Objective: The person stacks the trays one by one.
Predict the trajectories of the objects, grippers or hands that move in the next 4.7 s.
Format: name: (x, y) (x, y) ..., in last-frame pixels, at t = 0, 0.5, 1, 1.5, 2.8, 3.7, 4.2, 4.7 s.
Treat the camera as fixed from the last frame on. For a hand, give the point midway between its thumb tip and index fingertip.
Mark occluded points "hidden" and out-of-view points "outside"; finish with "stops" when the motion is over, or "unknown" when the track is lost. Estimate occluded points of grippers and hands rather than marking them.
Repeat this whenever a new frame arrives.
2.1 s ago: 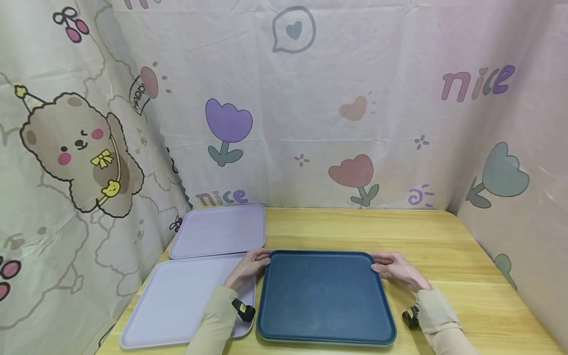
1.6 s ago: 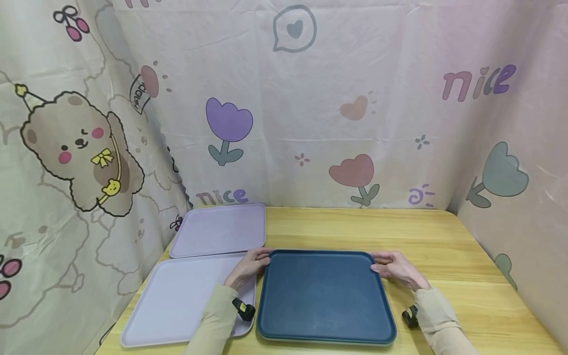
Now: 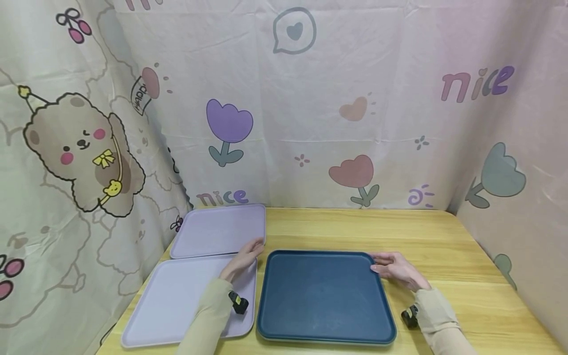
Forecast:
pinkish lilac tray: (221, 230) (222, 230) (232, 230) (241, 229) (261, 228) (300, 227) (314, 227) (314, 227)
left hand: (257, 245) (261, 237) (273, 238) (266, 232) (215, 234) (250, 235) (263, 234) (262, 232)
right hand: (367, 264) (367, 264) (367, 264) (367, 264) (367, 264) (367, 264) (366, 264) (363, 248)

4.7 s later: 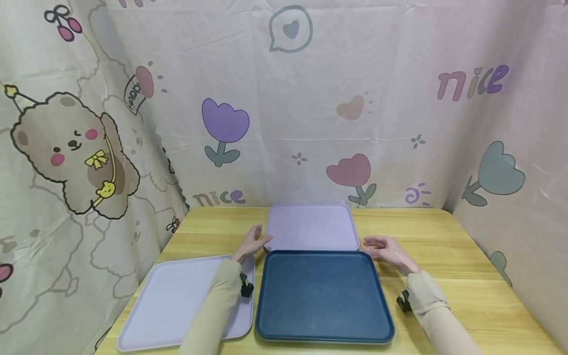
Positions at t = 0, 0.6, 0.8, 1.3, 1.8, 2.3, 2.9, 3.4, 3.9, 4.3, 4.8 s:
right hand: (361, 247) (353, 228) (352, 228) (350, 229) (349, 230) (347, 230) (350, 228) (355, 225) (358, 226) (361, 228) (364, 235)

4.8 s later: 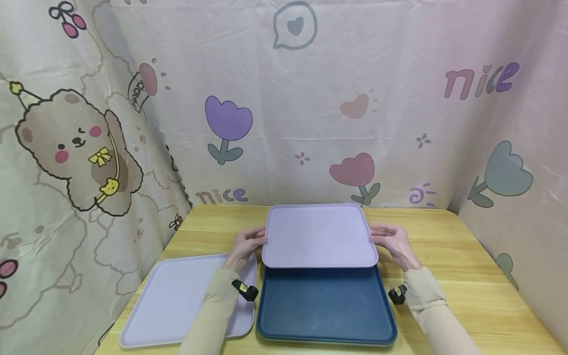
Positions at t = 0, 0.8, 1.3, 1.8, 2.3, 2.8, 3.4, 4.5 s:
pinkish lilac tray: (319, 235) (322, 249) (322, 261) (325, 271) (326, 278) (326, 281) stops
left hand: (260, 236) (260, 248) (260, 256) (261, 265) (260, 272) (260, 274) (262, 258) (265, 255)
right hand: (368, 235) (371, 249) (375, 258) (379, 269) (380, 275) (381, 279) (373, 265) (368, 257)

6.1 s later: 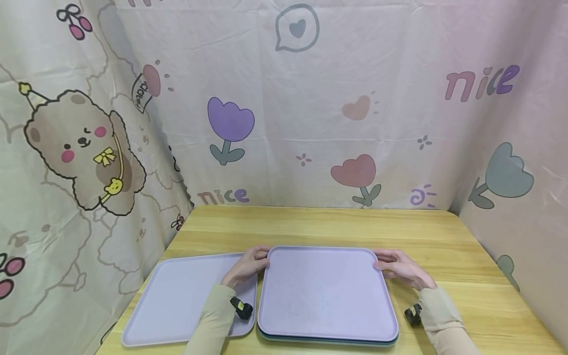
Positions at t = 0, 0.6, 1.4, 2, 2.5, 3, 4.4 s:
pale lavender tray: (195, 297) (195, 297) (195, 297) (195, 296) (203, 292) (213, 269) (218, 267)
left hand: (265, 261) (265, 262) (258, 252) (259, 253) (261, 247) (266, 234) (170, 282)

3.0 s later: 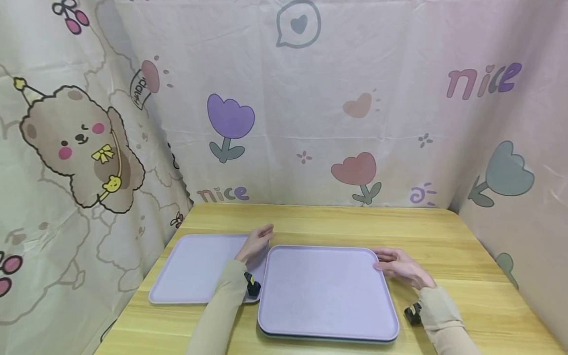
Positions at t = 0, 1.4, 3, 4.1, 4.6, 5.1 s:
pale lavender tray: (213, 267) (218, 265) hidden (253, 226) (277, 225) (300, 225)
left hand: (266, 232) (169, 281) unknown

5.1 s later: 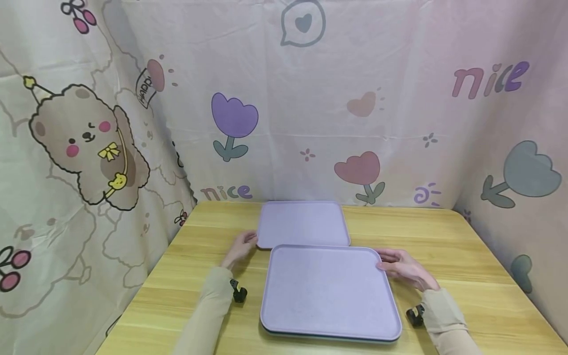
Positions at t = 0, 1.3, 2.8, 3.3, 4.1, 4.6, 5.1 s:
pale lavender tray: (303, 224) (324, 223) stops
left hand: (250, 238) (267, 235) (272, 227) (272, 228) (269, 226) stops
right hand: (372, 261) (372, 260) (365, 225) (363, 226) (365, 223) (366, 223) (371, 224)

